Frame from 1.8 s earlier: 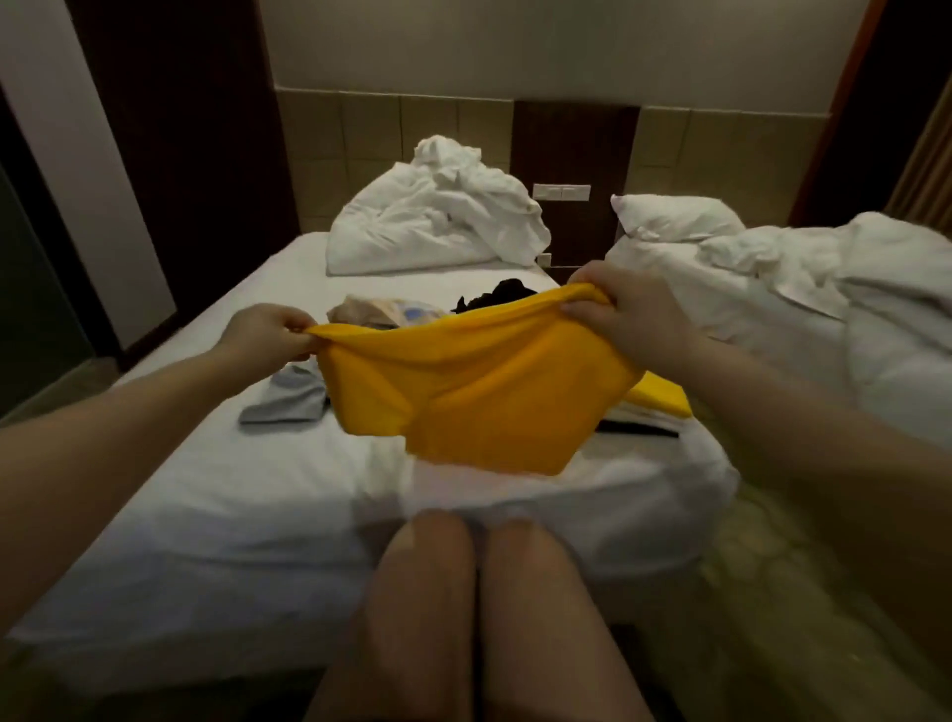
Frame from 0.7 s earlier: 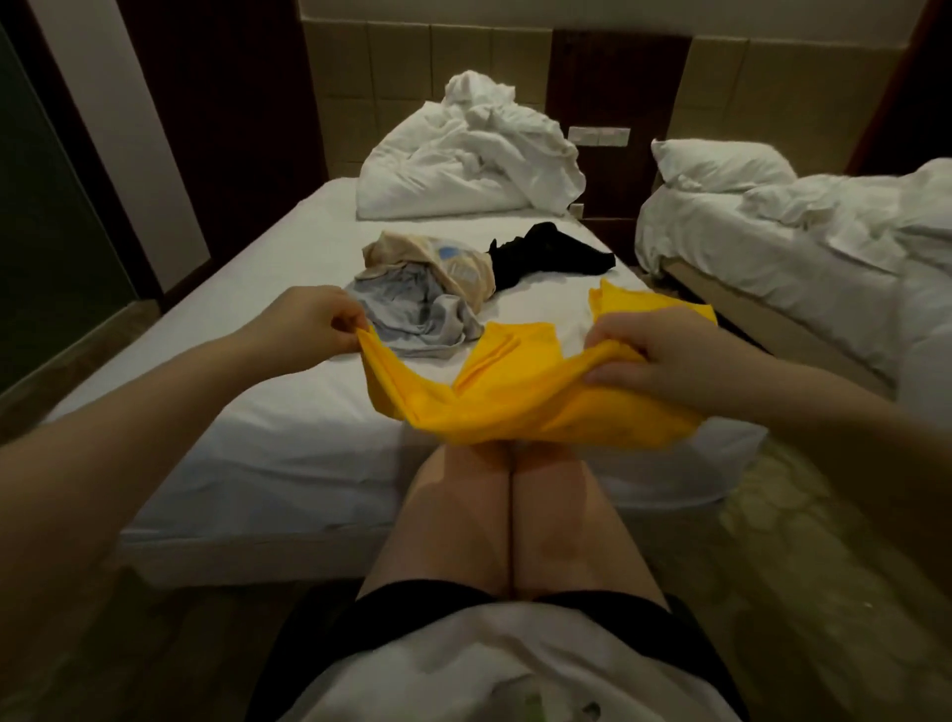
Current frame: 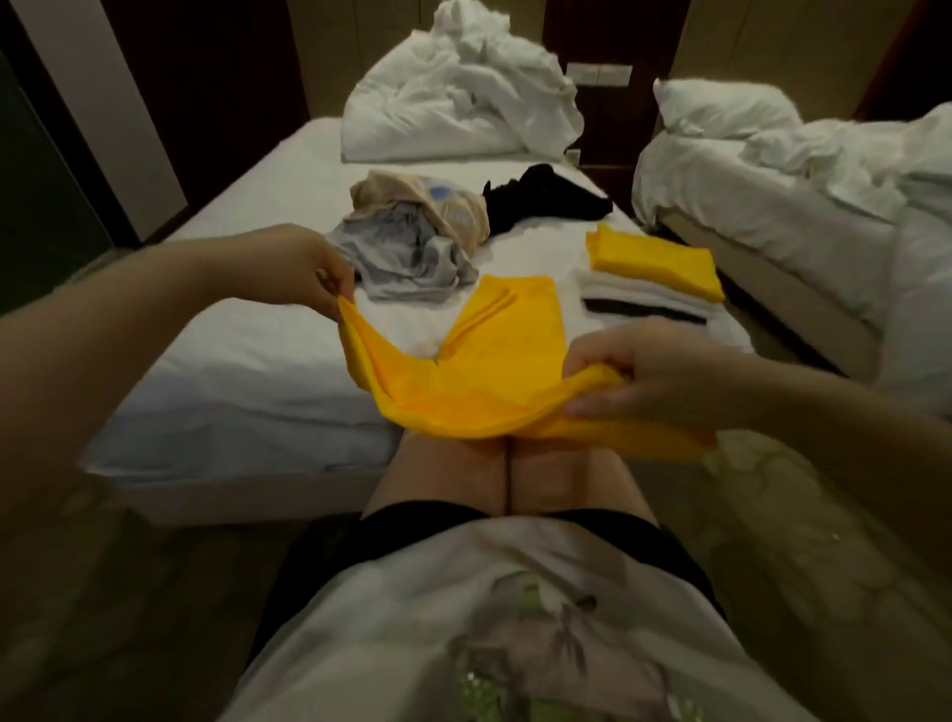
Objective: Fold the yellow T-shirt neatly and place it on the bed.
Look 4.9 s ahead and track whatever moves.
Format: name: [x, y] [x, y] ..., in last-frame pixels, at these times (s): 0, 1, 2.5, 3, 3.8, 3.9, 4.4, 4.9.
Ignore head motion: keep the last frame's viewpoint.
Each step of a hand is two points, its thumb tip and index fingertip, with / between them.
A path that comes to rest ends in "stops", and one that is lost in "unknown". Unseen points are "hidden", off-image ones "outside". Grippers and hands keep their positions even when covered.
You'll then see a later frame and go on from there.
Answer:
yellow T-shirt: [498, 372] [508, 427] [510, 449] [511, 406] [508, 409] [506, 406] [505, 433] [507, 423]
left hand: [350, 317]/[349, 305] [468, 524]/[495, 474] [465, 349]/[478, 353] [484, 334]/[487, 320] [460, 321]/[467, 294] [473, 345]/[485, 332] [443, 511]/[463, 500] [436, 535]/[466, 512]
right hand: [544, 408]/[567, 400] [505, 492]/[511, 525] [505, 330]/[493, 334] [508, 324]/[506, 312] [531, 322]/[514, 297] [533, 329]/[515, 305] [531, 497]/[512, 453] [583, 568]/[542, 506]

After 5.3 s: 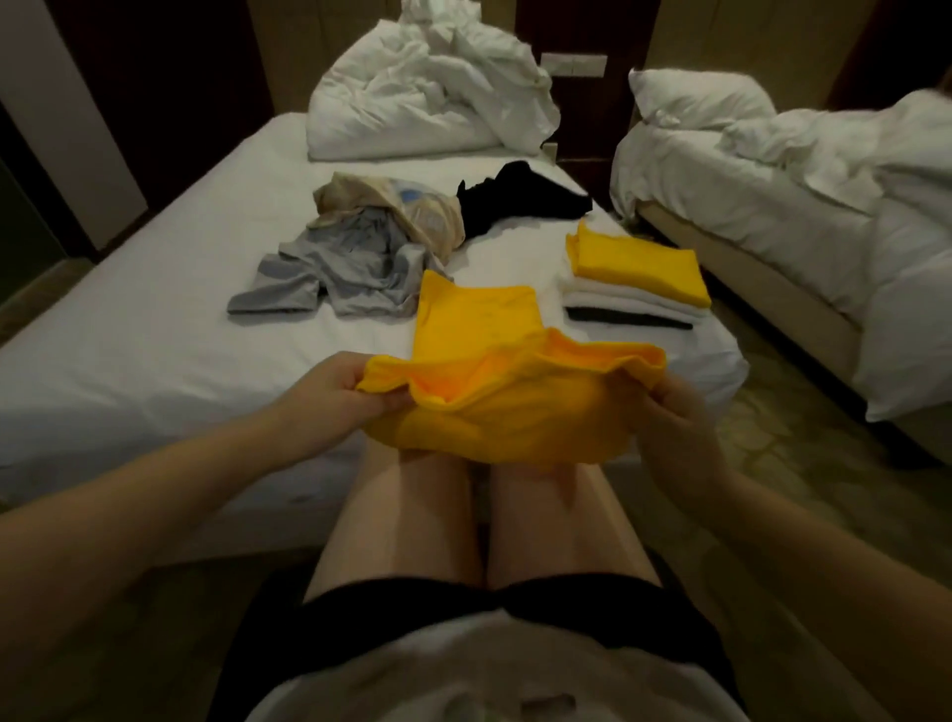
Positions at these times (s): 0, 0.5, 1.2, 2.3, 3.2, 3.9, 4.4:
yellow T-shirt: [503, 387] [491, 318] [479, 359] [491, 330] [491, 291] [491, 294] [489, 299]
left hand: [435, 408]/[442, 387] [466, 254]/[464, 273] [441, 293]/[433, 300] [460, 249]/[454, 257] [462, 304]/[451, 314] [453, 327]/[438, 308] [446, 339]/[431, 344]
right hand: [606, 370]/[589, 406] [551, 258]/[544, 275] [513, 291]/[517, 306] [517, 250]/[527, 261] [527, 337]/[550, 332] [535, 348]/[548, 343] [540, 348]/[544, 367]

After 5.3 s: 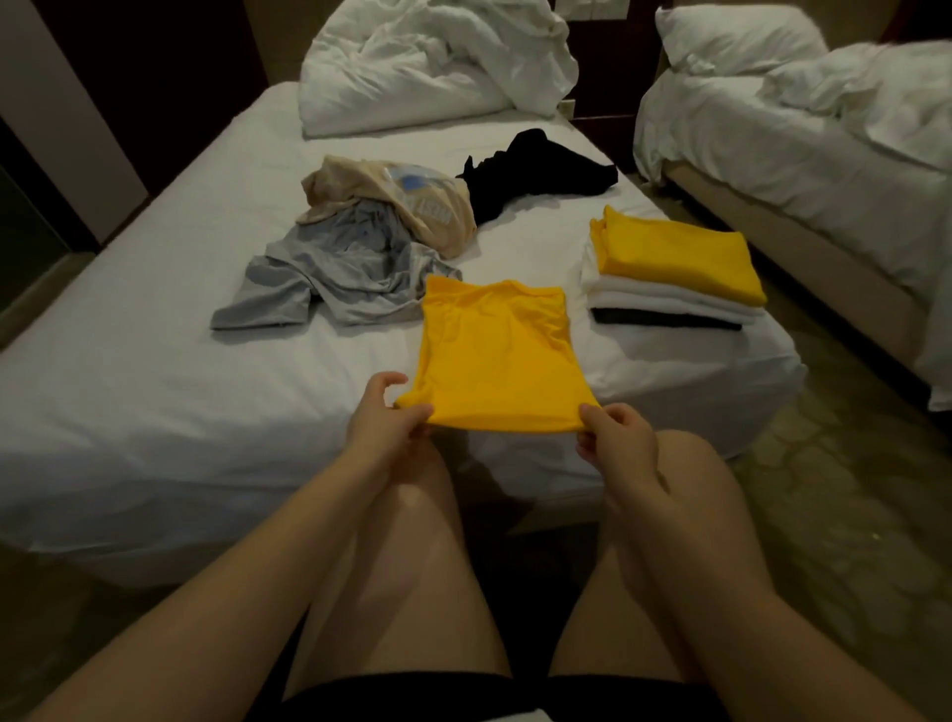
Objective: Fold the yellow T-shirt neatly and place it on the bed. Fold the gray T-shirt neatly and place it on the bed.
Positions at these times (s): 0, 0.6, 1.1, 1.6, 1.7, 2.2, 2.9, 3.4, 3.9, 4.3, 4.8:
yellow T-shirt: [497, 357] [493, 336] [495, 355] [497, 343] [502, 344] [658, 218] [652, 289] [630, 302] [685, 259] stops
left hand: [428, 405]/[415, 381] [435, 261]/[433, 279] [446, 271]/[435, 283] [481, 305]/[437, 274] [487, 299]/[455, 261] [642, 168]/[642, 126] [683, 211]/[682, 196] [634, 242]/[631, 229] [541, 186]/[532, 156] [358, 275]/[355, 272] [388, 322]/[376, 318]
right hand: [579, 407]/[590, 424] [556, 275]/[558, 278] [548, 285]/[557, 297] [538, 313]/[549, 291] [546, 313]/[556, 287] [735, 183]/[753, 154] [684, 219]/[691, 194] [641, 248]/[650, 236] [587, 188]/[586, 181] [442, 256]/[447, 248] [414, 302]/[423, 310]

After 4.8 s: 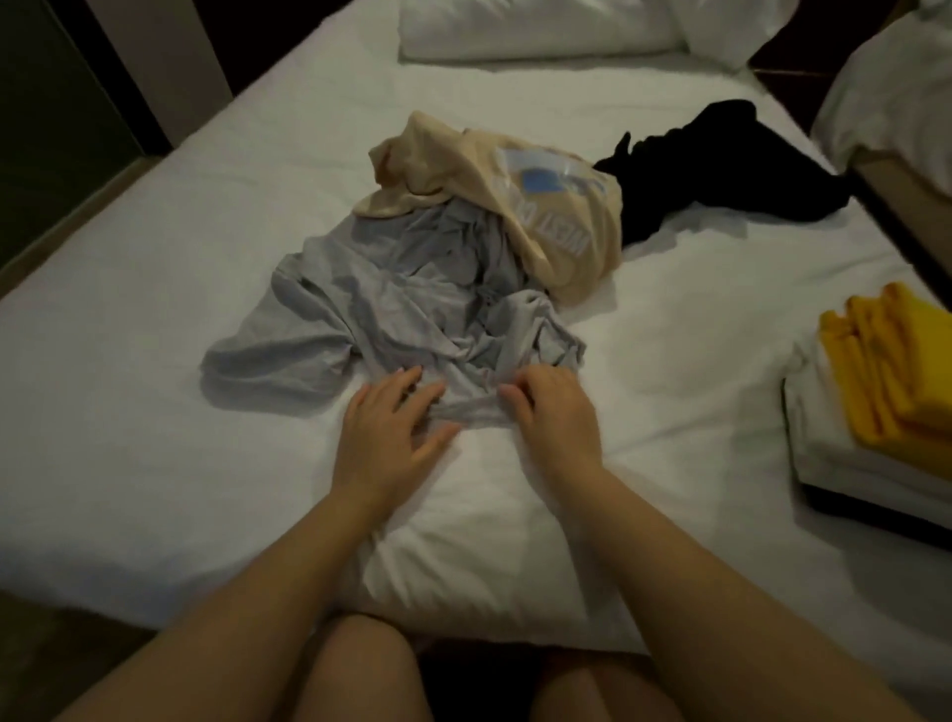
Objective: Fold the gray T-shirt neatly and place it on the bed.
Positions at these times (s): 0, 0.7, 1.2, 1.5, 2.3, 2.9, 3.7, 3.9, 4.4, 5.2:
gray printed T-shirt: [402, 313] [426, 378] [402, 394] [435, 369] outside outside hidden hidden hidden hidden
left hand: [455, 418]/[439, 390] [470, 573]/[472, 539] [435, 662]/[421, 631] [443, 472]/[417, 519] unknown
right hand: [501, 385]/[513, 396] [463, 647]/[508, 526] [525, 650]/[532, 688] [618, 359]/[637, 422] unknown

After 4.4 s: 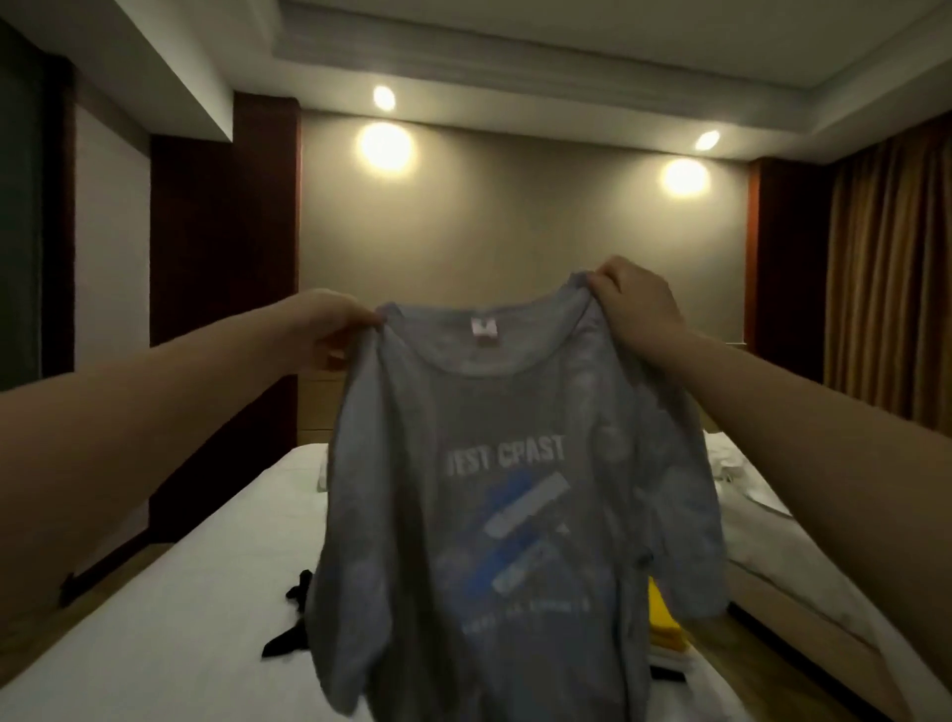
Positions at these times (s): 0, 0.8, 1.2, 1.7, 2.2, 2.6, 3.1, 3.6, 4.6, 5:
gray printed T-shirt: [506, 521] [486, 556] [461, 613] outside outside outside outside [458, 683] [474, 702] [469, 719]
left hand: [383, 338]/[379, 340] [396, 341]/[394, 358] [420, 381]/[430, 389] [438, 522]/[446, 538] [450, 526]/[450, 539] [444, 534]/[420, 519] [452, 520]/[445, 517] [432, 544]/[423, 563] [456, 527]/[469, 527] [460, 547]/[478, 554]
right hand: [583, 277]/[587, 294] [584, 341]/[581, 354] [470, 388]/[464, 392] [438, 540]/[428, 552] [449, 543]/[425, 550] [443, 538]/[455, 539] [435, 502]/[465, 534] [466, 439]/[485, 464] [484, 464]/[497, 491] [479, 489]/[492, 509]

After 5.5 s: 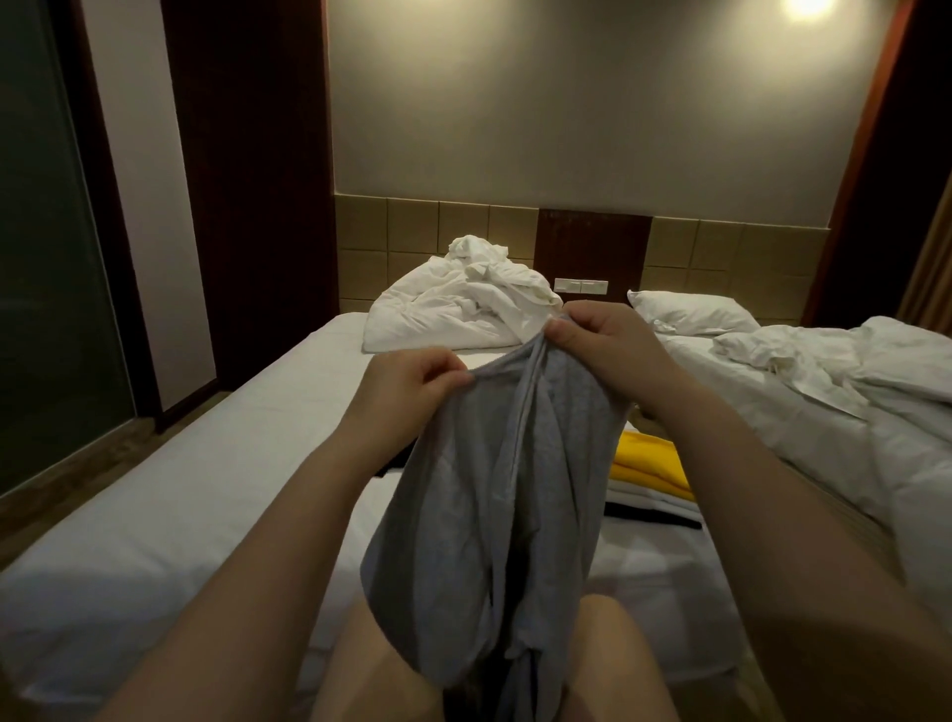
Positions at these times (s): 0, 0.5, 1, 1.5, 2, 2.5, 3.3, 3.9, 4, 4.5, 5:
gray printed T-shirt: [506, 514] [517, 502] [556, 508] [577, 504] [619, 529] [659, 553] [657, 497] [609, 519] [588, 505] [534, 293] [543, 159]
left hand: [469, 367]/[473, 380] [465, 389]/[480, 386] [542, 465]/[507, 457] [556, 450]/[529, 439] [552, 430]/[555, 448] [641, 469]/[610, 471] [595, 420]/[595, 422] [515, 407]/[508, 411] [497, 408]/[493, 402] [480, 193]/[485, 199] [483, 104]/[482, 112]
right hand: [537, 318]/[555, 348] [564, 296]/[575, 328] [545, 299]/[580, 338] [567, 296]/[605, 332] [666, 312]/[681, 350] [723, 337]/[733, 371] [752, 209]/[729, 259] [700, 408]/[697, 411] [668, 401]/[670, 405] [580, 148]/[581, 161] [605, 83]/[606, 85]

